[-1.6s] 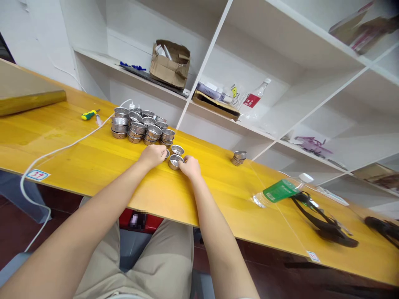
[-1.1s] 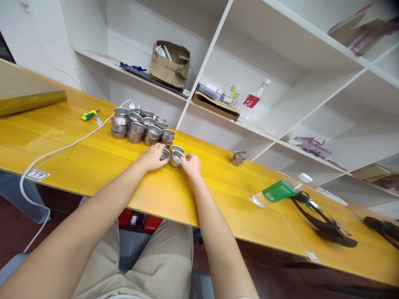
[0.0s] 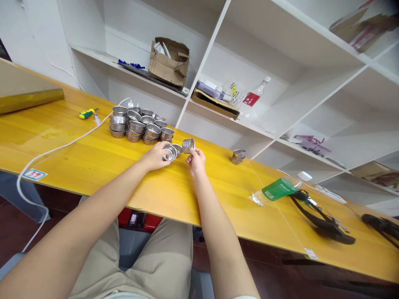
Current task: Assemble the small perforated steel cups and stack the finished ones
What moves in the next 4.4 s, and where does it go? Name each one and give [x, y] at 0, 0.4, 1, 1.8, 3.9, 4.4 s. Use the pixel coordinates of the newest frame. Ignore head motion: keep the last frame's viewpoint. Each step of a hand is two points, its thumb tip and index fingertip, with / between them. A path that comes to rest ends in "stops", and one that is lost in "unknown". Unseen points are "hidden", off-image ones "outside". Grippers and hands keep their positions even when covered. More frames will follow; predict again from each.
small perforated steel cup: [188, 146] [189, 147] [191, 146] [172, 154] stops
left hand: [170, 161]/[169, 160] [171, 160]/[168, 161] [171, 164]/[172, 152] [173, 165]/[173, 141] [176, 163]/[175, 148] [176, 161]/[176, 148]
right hand: [191, 145]/[194, 150] [192, 144]/[196, 151] [194, 145]/[197, 150] [176, 153]/[180, 155] unknown

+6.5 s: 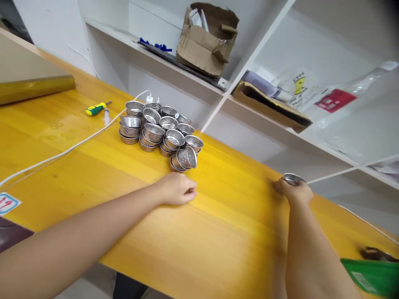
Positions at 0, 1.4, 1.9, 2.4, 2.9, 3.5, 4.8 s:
small perforated steel cup: [288, 186] [197, 170] [198, 170] [212, 190] [213, 192] [204, 206] [206, 201]
small perforated steel cup: [293, 180] [215, 174] [218, 175] [237, 177] [223, 188] [213, 198] [221, 221]
left hand: [194, 193]/[187, 194] [192, 188]/[191, 182] [192, 186]/[196, 169] [202, 198]/[203, 190] [204, 193]/[209, 162] [201, 195]/[211, 180] [208, 205]/[212, 173]
right hand: [279, 179]/[287, 178] [215, 167]/[212, 173] [217, 168]/[212, 172] [231, 170]/[226, 177] [198, 183]/[211, 190] [198, 186]/[208, 199] [250, 174]/[237, 195]

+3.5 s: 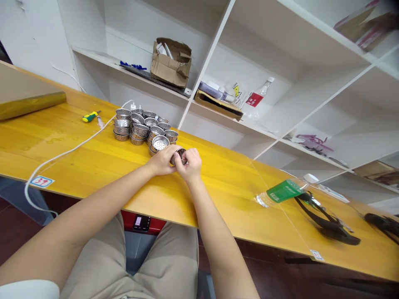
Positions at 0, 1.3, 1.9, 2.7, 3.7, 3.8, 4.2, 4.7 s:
small perforated steel cup: [177, 158] [179, 158] [178, 163] [178, 172] stops
small perforated steel cup: [182, 155] [188, 166] [188, 168] [201, 169] [209, 166] stops
left hand: [179, 163]/[183, 152] [184, 168]/[183, 148] [182, 171]/[178, 165] [181, 179]/[182, 171] [177, 176]/[183, 168] stops
right hand: [175, 154]/[182, 163] [200, 142]/[198, 158] [195, 143]/[191, 151] [208, 148]/[203, 154] [185, 160]/[182, 163] stops

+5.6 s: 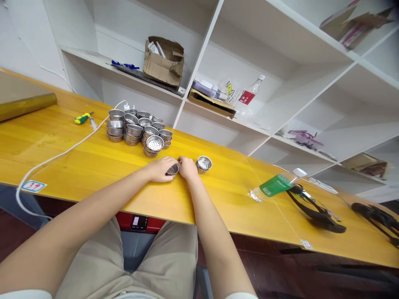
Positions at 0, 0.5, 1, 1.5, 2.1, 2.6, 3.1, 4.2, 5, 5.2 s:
left hand: [173, 176]/[178, 169] [173, 176]/[177, 167] [173, 175]/[177, 167] [174, 175]/[178, 166] [174, 175]/[176, 166] [174, 176]/[175, 163] [176, 174]/[176, 160] stops
right hand: [179, 161]/[177, 163] [176, 158]/[175, 159] [175, 157]/[174, 159] [175, 158]/[175, 159] [176, 160]/[175, 160] [182, 154]/[182, 156] [184, 149]/[182, 151] [181, 151]/[177, 151] [177, 153]/[172, 154] [176, 153]/[171, 154]

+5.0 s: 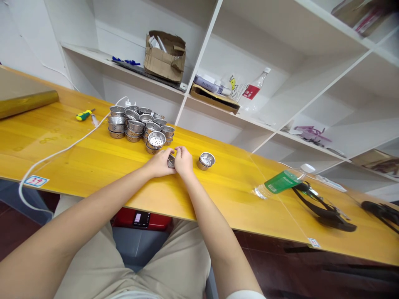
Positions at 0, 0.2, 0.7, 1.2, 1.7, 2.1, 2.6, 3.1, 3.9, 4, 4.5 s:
left hand: [177, 170]/[176, 154] [177, 170]/[175, 154] [175, 167]/[175, 149] [175, 166]/[175, 150] [174, 165]/[174, 150] stops
right hand: [178, 149]/[174, 150] [178, 149]/[173, 150] [174, 149]/[170, 151] [174, 151]/[172, 151] [176, 152]/[173, 152] [176, 152]/[174, 153] [176, 153]/[174, 153] [174, 151]/[175, 155] [175, 155]/[176, 157] stops

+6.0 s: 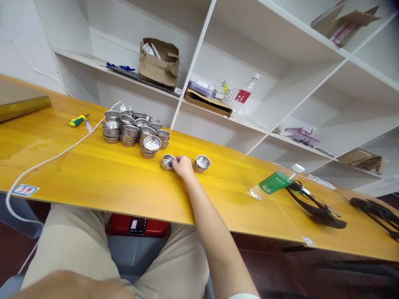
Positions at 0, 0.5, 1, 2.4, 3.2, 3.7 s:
small perforated steel cup: [168, 163] hidden hidden [174, 160] [168, 156] [173, 156]
small perforated steel cup: [202, 164] [202, 164] [202, 164] [202, 164] [198, 160] [191, 150]

